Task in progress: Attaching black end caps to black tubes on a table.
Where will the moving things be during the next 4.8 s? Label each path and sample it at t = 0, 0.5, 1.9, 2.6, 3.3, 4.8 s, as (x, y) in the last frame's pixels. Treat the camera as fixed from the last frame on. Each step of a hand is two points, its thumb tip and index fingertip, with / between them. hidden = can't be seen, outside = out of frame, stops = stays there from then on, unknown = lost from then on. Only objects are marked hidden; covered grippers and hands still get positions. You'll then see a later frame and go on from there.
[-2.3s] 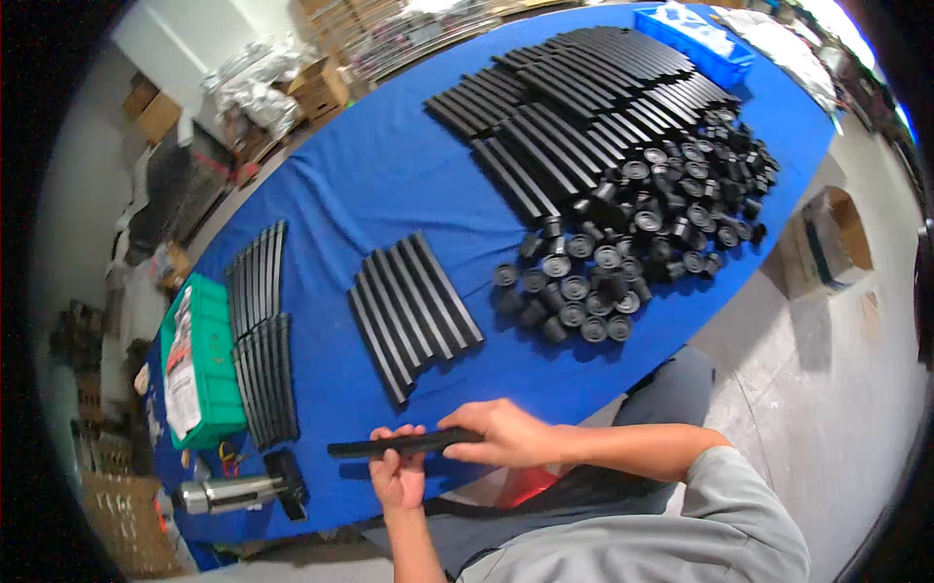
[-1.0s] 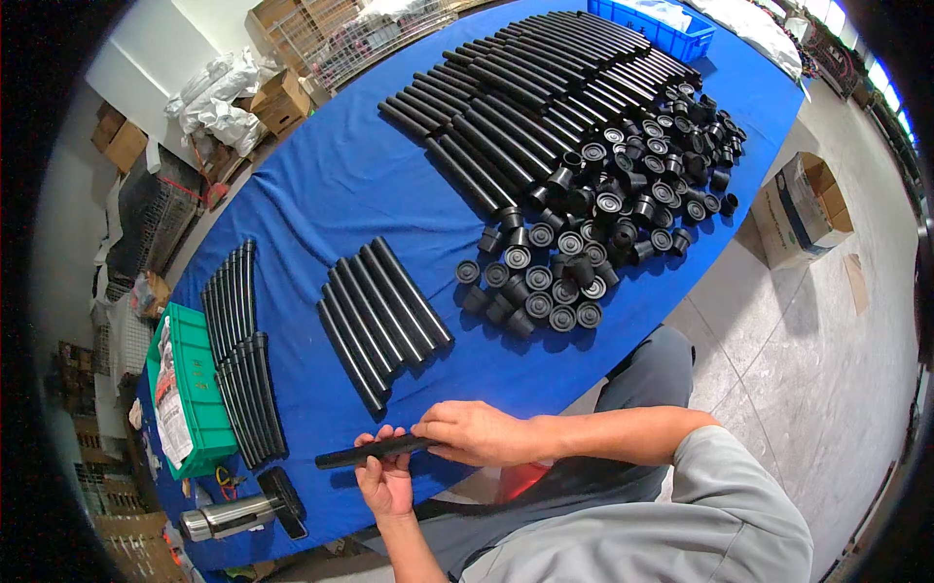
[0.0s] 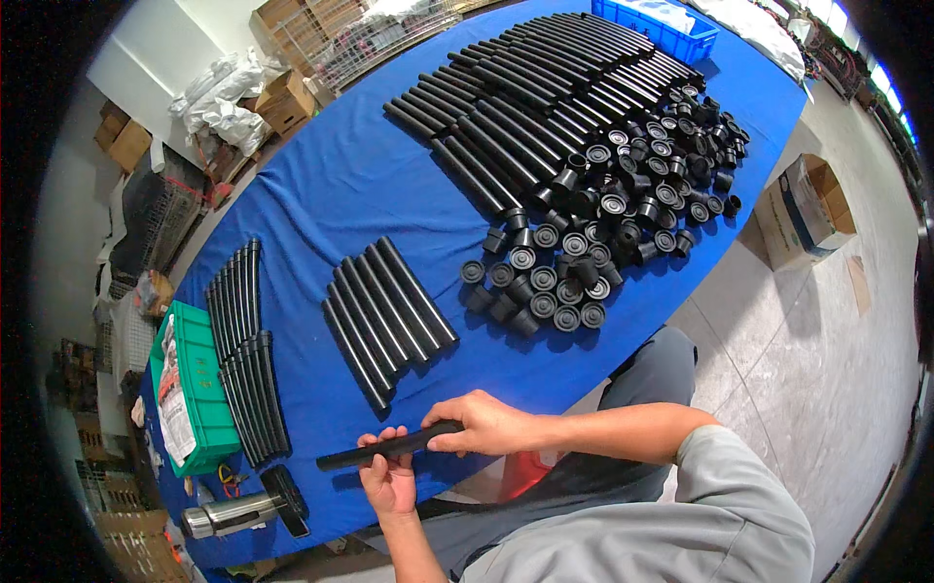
black tube with end cap: (393, 446) (389, 446) (394, 440) (327, 411) (279, 378) (282, 389)
left hand: (377, 457)/(368, 436) (372, 456)/(368, 436) (396, 451)/(402, 440) (332, 434)/(316, 420) (282, 377)/(271, 376) (395, 392)/(358, 377)
right hand: (437, 449)/(427, 429) (435, 457)/(422, 432) (441, 432)/(435, 418) (444, 437)/(427, 379) (447, 442)/(428, 395) (478, 319)/(471, 308)

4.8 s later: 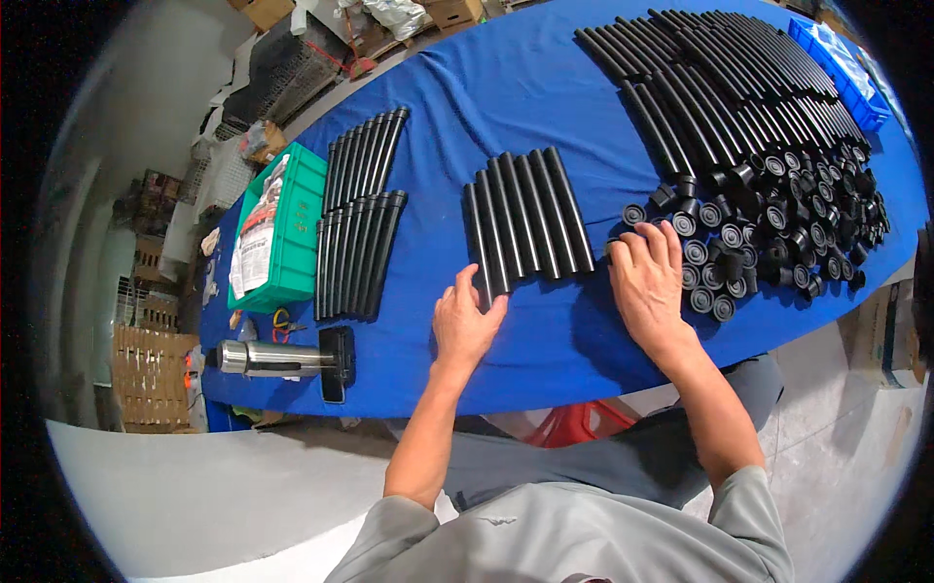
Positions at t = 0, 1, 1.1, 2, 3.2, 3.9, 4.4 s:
black tube: (479, 245) (452, 331) (467, 364) (518, 441) (528, 416) (526, 430) (454, 395)
black end cap: (619, 251) (591, 310) stops
left hand: (502, 298)/(473, 269) (453, 349)/(443, 322) (466, 383)/(462, 355) (511, 453)/(519, 430) (514, 440)/(525, 409) (509, 452)/(529, 426) (434, 407)/(465, 375)
right hand: (621, 262)/(619, 249) (543, 388)/(542, 348) (533, 396)/(527, 344) (531, 446)/(515, 429) (533, 427)/(504, 393) (530, 428)/(514, 403) (530, 433)/(512, 409)

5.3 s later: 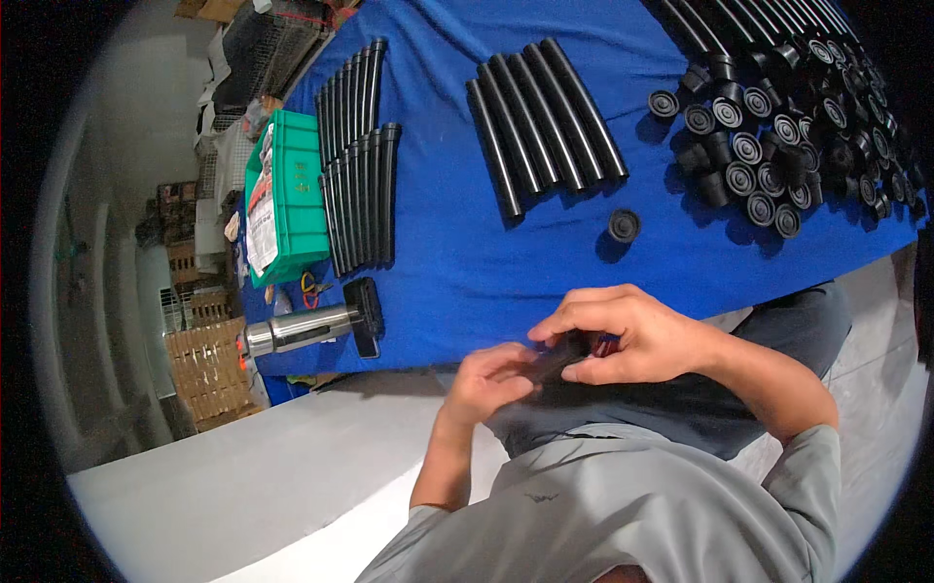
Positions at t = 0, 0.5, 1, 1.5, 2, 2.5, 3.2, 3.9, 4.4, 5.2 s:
black tube: (543, 372) (519, 293) (499, 273) (499, 270) (497, 270) (496, 266) (521, 268) (523, 267) (508, 266) (510, 270)
black end cap: (623, 224) (623, 224) (617, 231) (610, 237) (605, 244) (602, 243) (620, 245) (623, 248) (602, 255) (602, 258)
left hand: (529, 384)/(537, 350) (559, 316)/(575, 278) (549, 262)/(539, 229) (554, 263)/(545, 230) (558, 263)/(552, 235) (553, 259)/(552, 234) (507, 278)/(501, 256) (504, 278)/(500, 254) (483, 278)/(482, 250) (493, 281)/(489, 254)
right hand: (572, 374)/(548, 339) (574, 302)/(568, 272) (624, 244)/(619, 197) (607, 254)/(596, 220) (605, 264)/(595, 228) (596, 266)/(585, 225) (590, 267)/(587, 238) (586, 273)/(582, 243) (572, 274)/(570, 242) (569, 280)/(565, 250)

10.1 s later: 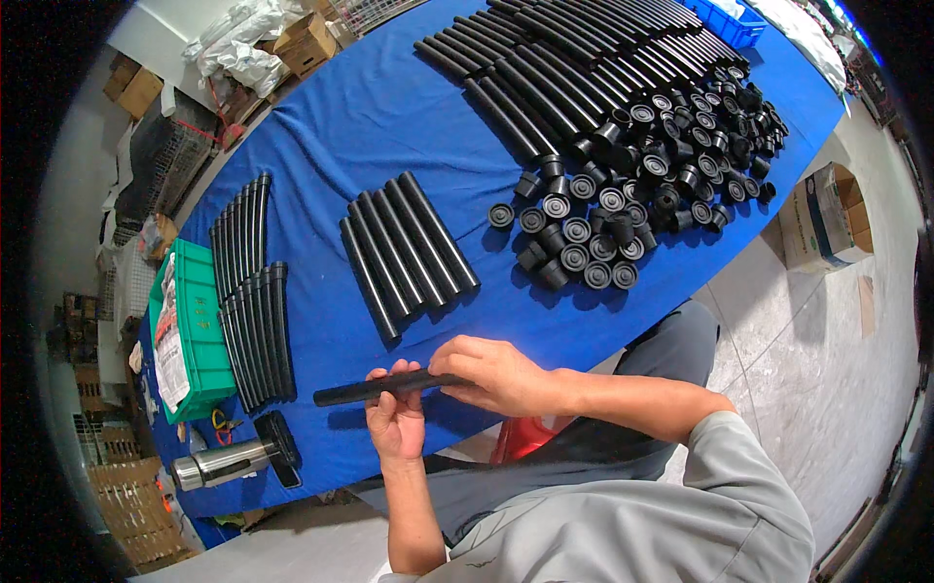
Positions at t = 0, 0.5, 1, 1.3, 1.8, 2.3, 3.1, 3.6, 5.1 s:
black tube: (390, 385) (394, 386) (395, 384) (395, 383) (393, 387) (393, 385) (397, 383) (397, 380) (410, 396)
left hand: (385, 398)/(380, 371) (389, 399)/(384, 370) (383, 397)/(381, 370) (383, 396)/(381, 369) (387, 396)/(384, 370) (388, 396)/(386, 368) (387, 396)/(382, 371) (393, 395)/(393, 374) (439, 387)/(427, 373)

